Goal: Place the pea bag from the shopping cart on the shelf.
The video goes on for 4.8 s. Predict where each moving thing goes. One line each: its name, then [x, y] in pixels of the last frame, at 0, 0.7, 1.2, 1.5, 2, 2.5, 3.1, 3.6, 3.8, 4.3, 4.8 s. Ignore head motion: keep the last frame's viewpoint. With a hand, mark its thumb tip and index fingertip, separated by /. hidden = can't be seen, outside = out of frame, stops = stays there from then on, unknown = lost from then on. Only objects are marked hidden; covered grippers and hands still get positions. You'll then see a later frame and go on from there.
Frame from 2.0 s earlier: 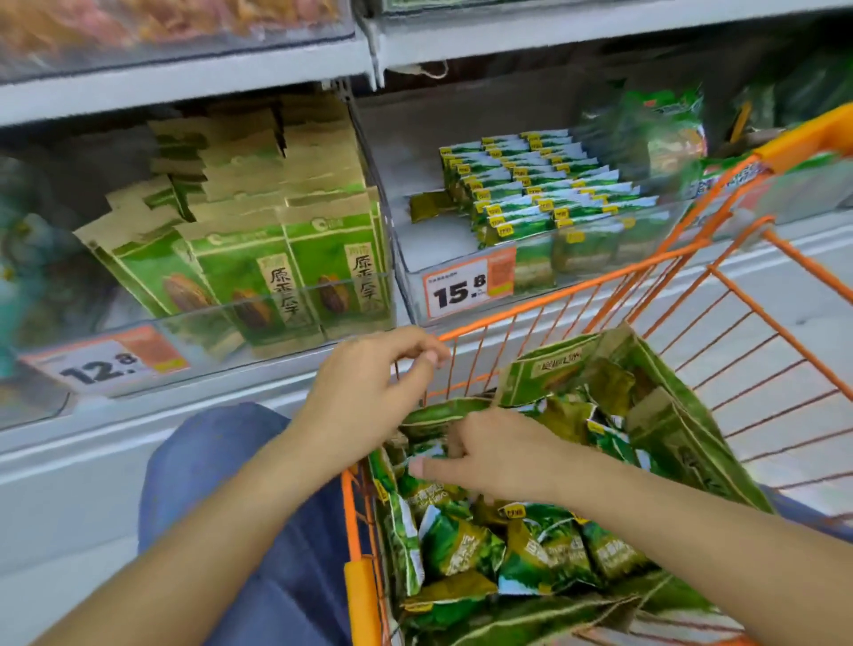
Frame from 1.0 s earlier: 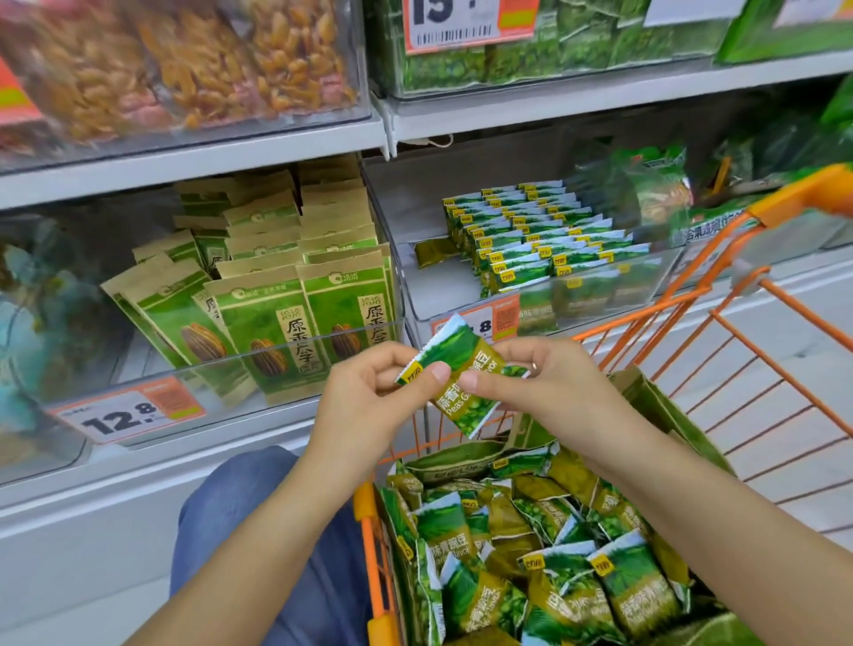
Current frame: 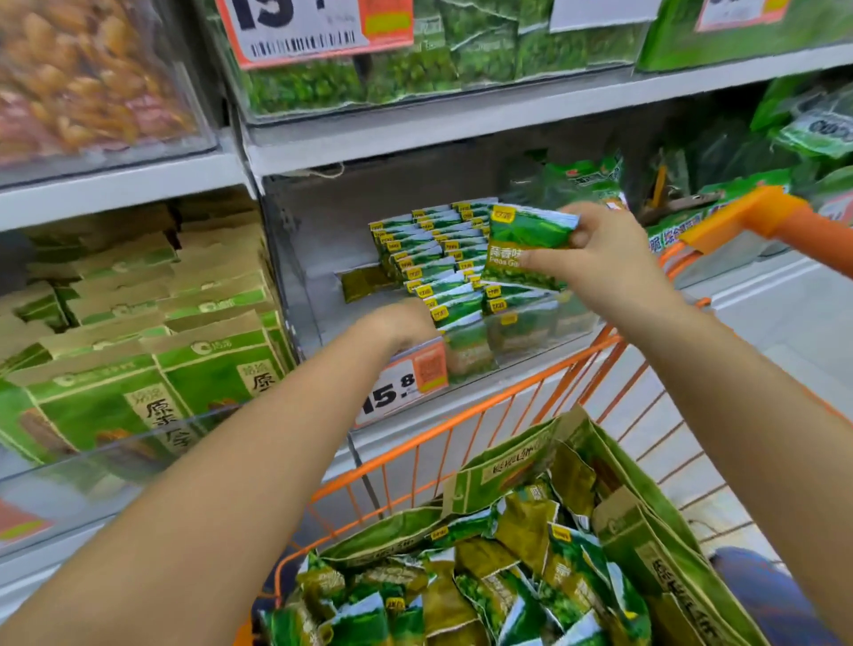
small green pea bag: [526, 248] [461, 305] [451, 340] [455, 348] [456, 337] [465, 344] [464, 348] [471, 354] [471, 354] [471, 354] hidden
small green pea bag: hidden hidden hidden hidden hidden hidden hidden hidden hidden [552, 521] [463, 459]
left hand: [430, 341]/[416, 341] [423, 334]/[408, 338] [433, 313]/[429, 325] [462, 337]/[446, 350] [465, 297]/[444, 310] [475, 318]/[474, 316] [462, 334]/[464, 334] [504, 254]/[506, 277] [535, 505]/[529, 502] [586, 523]/[564, 502] [495, 474]/[470, 385]
right hand: [514, 254]/[530, 234] [475, 309]/[474, 292] [457, 316]/[483, 325] [474, 276]/[502, 311] [491, 272]/[509, 311] [486, 272]/[513, 315] [487, 268]/[519, 315] [502, 395]/[539, 431] [624, 566]/[600, 542] [547, 509]/[575, 483] [481, 401]/[506, 405]

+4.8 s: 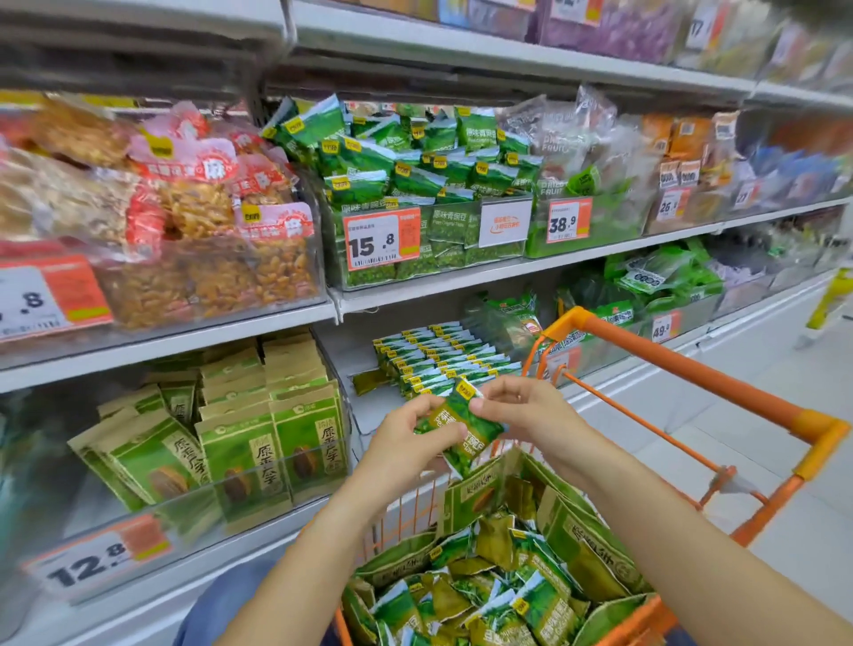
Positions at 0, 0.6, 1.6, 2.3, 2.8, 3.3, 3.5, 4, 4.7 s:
small green pea bag: [461, 426] [437, 403] [373, 392] [358, 359] [366, 359] [373, 359] stops
olive-backed green pea bag: [369, 381] [369, 381] hidden [360, 348] [369, 346] stops
left hand: [475, 424]/[459, 406] [446, 405]/[442, 366] [369, 387]/[367, 382] [367, 362]/[340, 364] [367, 365]/[350, 365] [383, 343]/[358, 343] [443, 393]/[451, 360] [467, 501]/[478, 506] [422, 380]/[408, 391]
right hand: [466, 403]/[477, 403] [438, 401]/[446, 390] [438, 389]/[447, 407] [440, 390]/[447, 409] [445, 381]/[445, 389] [441, 376]/[436, 378] [470, 392]/[469, 397] [552, 610]/[528, 583] [459, 391]/[458, 401]

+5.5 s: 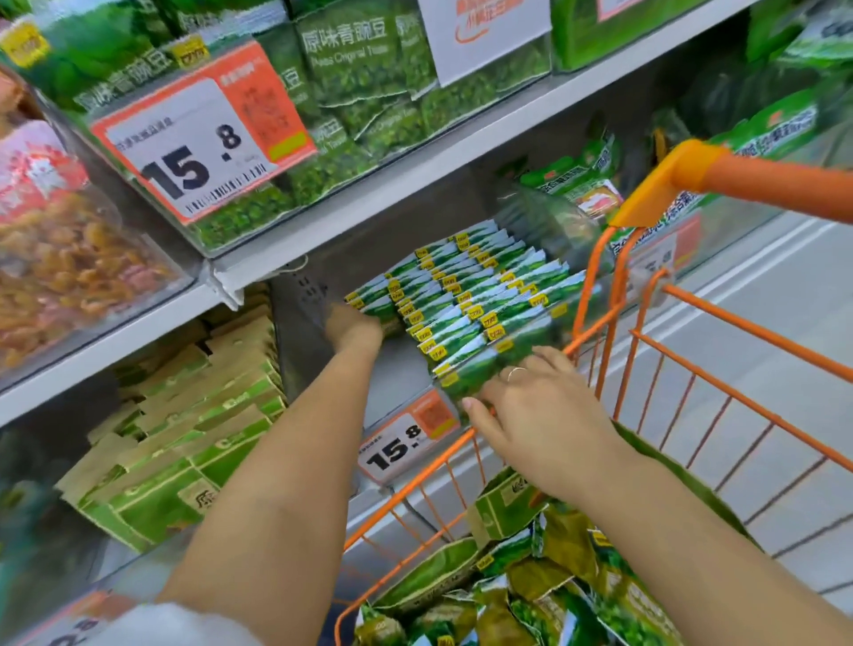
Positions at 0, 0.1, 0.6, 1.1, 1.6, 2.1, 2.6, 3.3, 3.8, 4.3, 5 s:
small green pea bag: [380, 313] [382, 314] [367, 330] [367, 330] [367, 330] [367, 330] hidden hidden hidden hidden hidden
small green pea bag: hidden hidden outside outside [511, 617] [414, 441] [386, 323] [388, 321] [376, 336] stops
small green pea bag: hidden hidden hidden hidden hidden hidden hidden hidden outside outside [386, 500]
left hand: [366, 326]/[341, 315] [371, 321]/[325, 315] [449, 454]/[474, 445] [474, 579]/[474, 545] [458, 520]/[489, 522] [439, 461]/[420, 470] [377, 330]/[366, 323] [358, 316]/[366, 310] [420, 398]/[411, 398] [456, 600]/[470, 575] [403, 491]/[419, 485]
right hand: [471, 392]/[500, 421] [462, 386]/[485, 405] [528, 546]/[516, 517] unknown

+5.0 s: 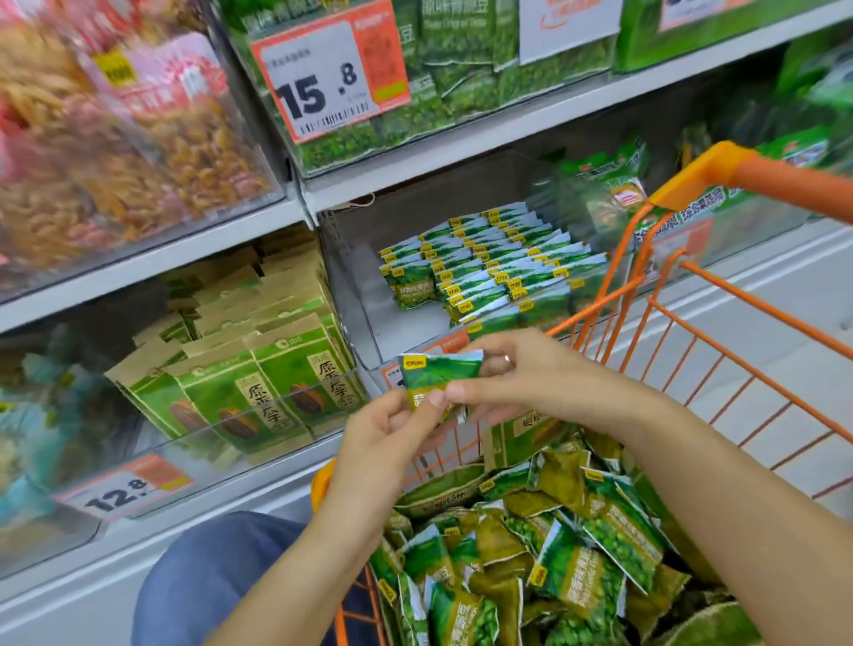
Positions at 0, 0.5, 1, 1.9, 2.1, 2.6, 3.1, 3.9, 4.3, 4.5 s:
small green pea bag: [439, 382] [414, 342] [427, 358] [420, 292] [425, 290] [412, 298] [412, 298] [412, 298] hidden hidden
small green pea bag: hidden hidden hidden hidden hidden hidden [495, 533] [451, 368] [431, 309] [418, 274]
left hand: [442, 390]/[453, 391] [426, 353]/[408, 382] [436, 370]/[428, 352] [397, 283]/[395, 277] [403, 286]/[402, 282] [461, 459]/[470, 454] [441, 474]/[447, 460] [440, 372]/[450, 374] [419, 309]/[411, 304] [395, 271]/[391, 264]
right hand: [441, 389]/[438, 373] [451, 368]/[453, 374] [438, 361]/[437, 351] [480, 341]/[469, 341] [473, 343]/[464, 343] [472, 541]/[495, 518] [498, 496]/[506, 499] [462, 388]/[475, 353] [497, 353]/[476, 315] [494, 352]/[476, 334]

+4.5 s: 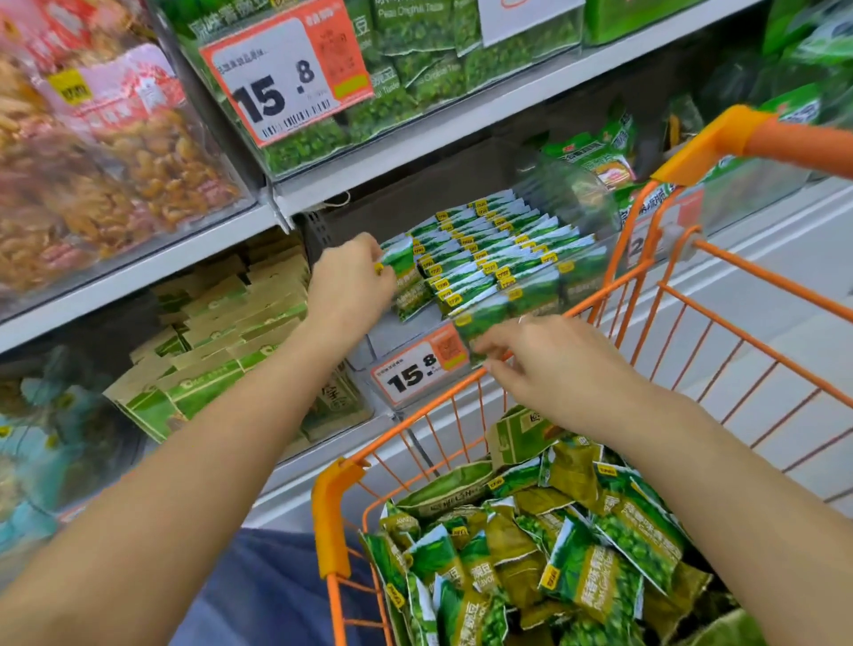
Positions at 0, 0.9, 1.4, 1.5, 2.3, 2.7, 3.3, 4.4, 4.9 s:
small green pea bag: [401, 270] [406, 299] [406, 299] [406, 299] hidden hidden hidden hidden hidden
small green pea bag: hidden hidden [448, 505] [429, 475] [394, 263] [419, 304] hidden [410, 309] [410, 309]
small green pea bag: hidden hidden hidden hidden hidden hidden [439, 566] [415, 447] [407, 266]
left hand: [378, 269]/[374, 262] [439, 405]/[439, 408] [421, 477]/[429, 496] [433, 478]/[445, 473] [403, 270]/[377, 276] [415, 302]/[396, 301] [452, 330]/[457, 324] [411, 427]/[414, 434] [401, 275]/[387, 257]
right hand: [478, 344]/[460, 327] [452, 511]/[467, 490] [467, 487]/[457, 480] [457, 448]/[448, 441] [462, 350]/[459, 357] [460, 370]/[468, 387] [434, 437]/[450, 438] [430, 455]/[449, 428] [461, 361]/[458, 328]

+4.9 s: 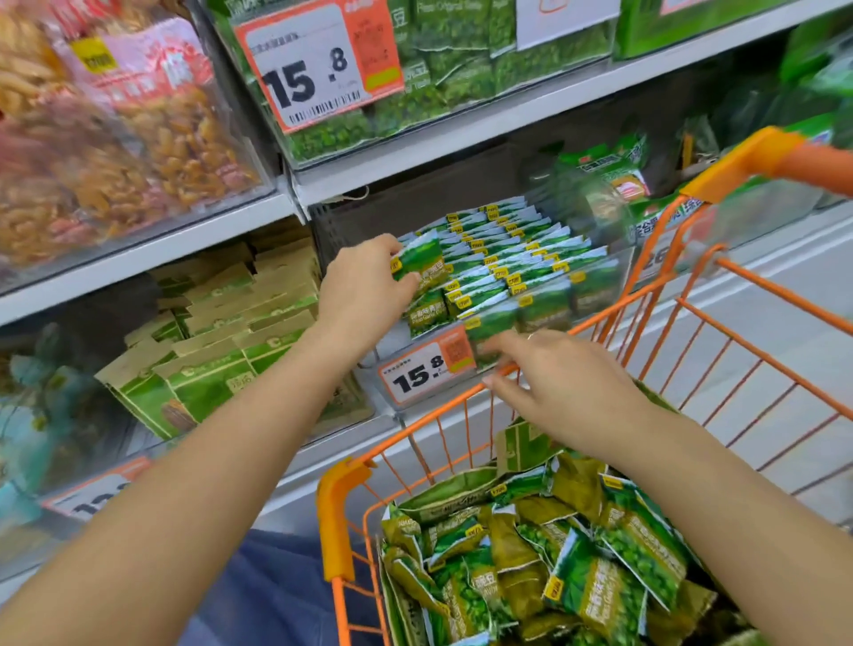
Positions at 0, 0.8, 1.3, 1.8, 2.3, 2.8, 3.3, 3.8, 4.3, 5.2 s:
small green pea bag: [421, 265] [433, 309] [423, 317] [423, 317] [423, 317] [423, 317] hidden hidden hidden hidden
small green pea bag: hidden hidden outside [428, 502] [409, 401] [401, 287] [437, 312] [421, 319] [421, 319] hidden
small green pea bag: hidden hidden hidden [466, 591] [466, 591] [466, 591] [466, 591] [466, 591] [459, 586] [400, 285]
left hand: [413, 274]/[400, 255] [430, 288]/[414, 271] [422, 502]/[433, 496] [425, 453]/[436, 448] [406, 386]/[401, 395] [395, 290]/[385, 271] [418, 316]/[418, 309] [479, 414]/[478, 414] [455, 466]/[463, 452] [400, 304]/[399, 291]
right hand: [474, 365]/[471, 332] [458, 357]/[451, 347] [427, 631]/[425, 586] [448, 460]/[457, 464] [406, 429]/[449, 428] [469, 340]/[468, 325] [491, 342]/[479, 339] [471, 512]/[490, 504] [467, 570]/[496, 567] [474, 355]/[474, 337]

